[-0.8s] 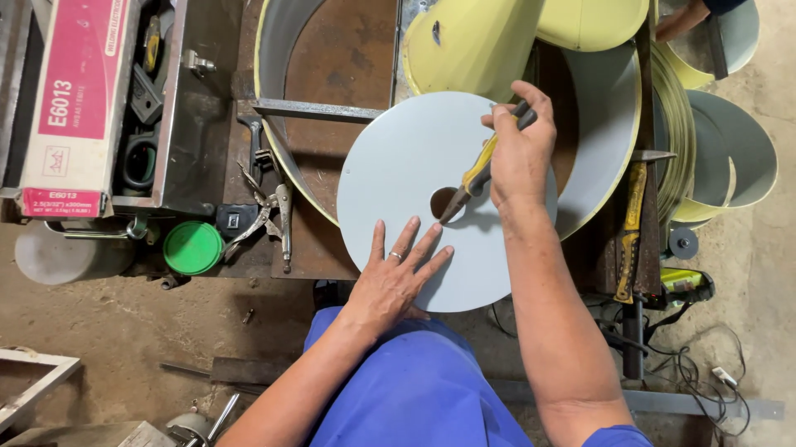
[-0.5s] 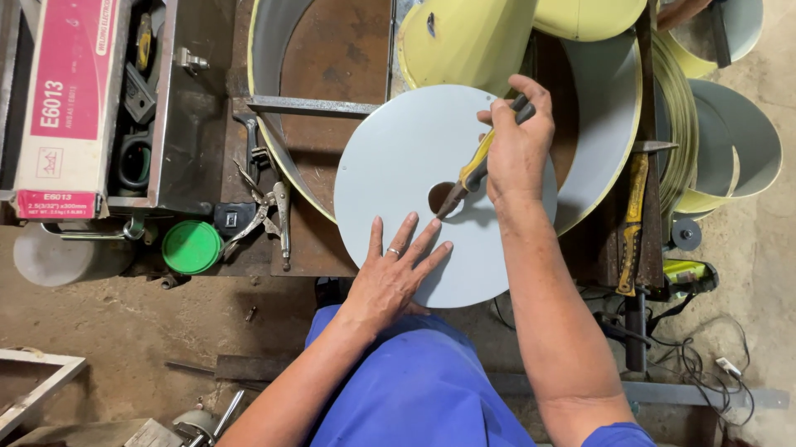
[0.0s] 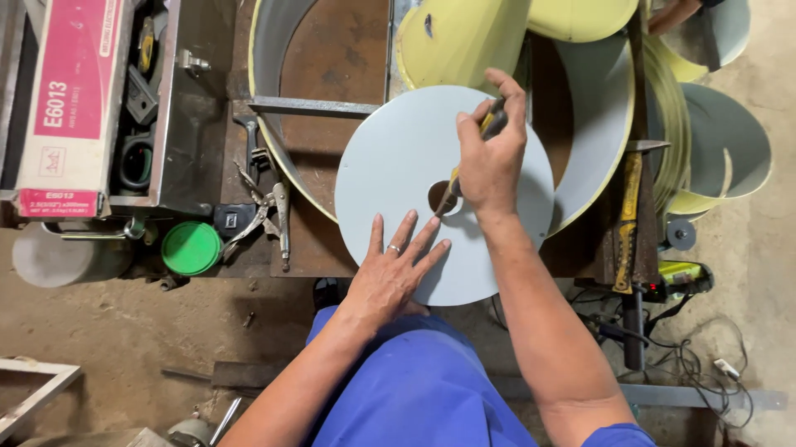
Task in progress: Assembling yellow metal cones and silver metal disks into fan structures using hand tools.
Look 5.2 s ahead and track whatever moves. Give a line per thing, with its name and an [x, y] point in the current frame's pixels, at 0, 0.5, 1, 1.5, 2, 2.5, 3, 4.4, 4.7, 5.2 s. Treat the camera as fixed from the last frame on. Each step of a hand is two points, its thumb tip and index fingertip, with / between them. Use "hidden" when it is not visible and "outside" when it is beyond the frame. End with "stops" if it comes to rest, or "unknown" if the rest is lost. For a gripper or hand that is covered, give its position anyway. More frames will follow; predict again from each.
pliers with yellow and black handles: [470, 151] [472, 148] [488, 167] [477, 152] [476, 153] [476, 159] [471, 153] [496, 170] [481, 188] [479, 154]
left hand: [420, 314]/[449, 239] [423, 310]/[451, 237] [391, 273]/[437, 235] [421, 310]/[452, 241] [419, 310]/[453, 240] [394, 309]/[438, 237] [418, 316]/[448, 239] stops
right hand: [469, 115]/[484, 84] [478, 115]/[503, 64] [513, 114]/[527, 102] [492, 102]/[513, 70] [492, 103]/[507, 79] [498, 111]/[514, 95] [484, 106]/[501, 77] [530, 109]/[536, 101] [502, 132]/[507, 131] [484, 101]/[490, 74]

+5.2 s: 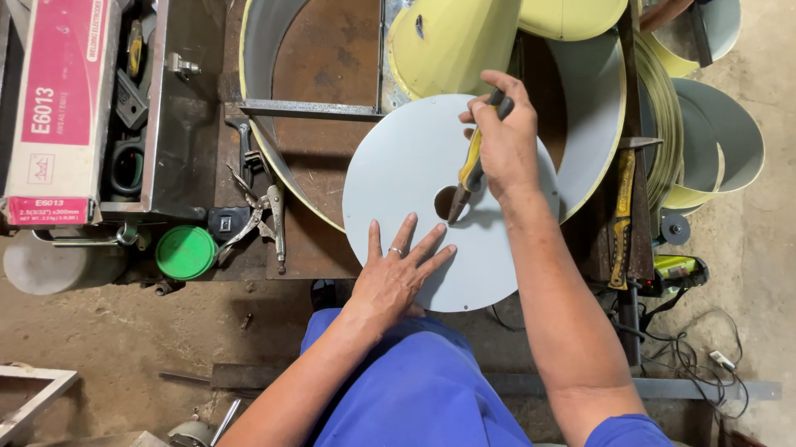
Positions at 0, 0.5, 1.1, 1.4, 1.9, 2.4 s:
pliers with yellow and black handles: [474, 156] [474, 154] [476, 161] [484, 175] [473, 159] [472, 159]
left hand: [416, 320]/[454, 245] [416, 313]/[455, 245] [415, 315]/[456, 244] [393, 297]/[443, 242] [416, 321]/[452, 245] [418, 324]/[453, 246]
right hand: [478, 104]/[484, 77] [477, 101]/[483, 74] [484, 96]/[483, 97] [514, 106]/[515, 107] [485, 104]/[498, 81] [486, 104]/[500, 80]

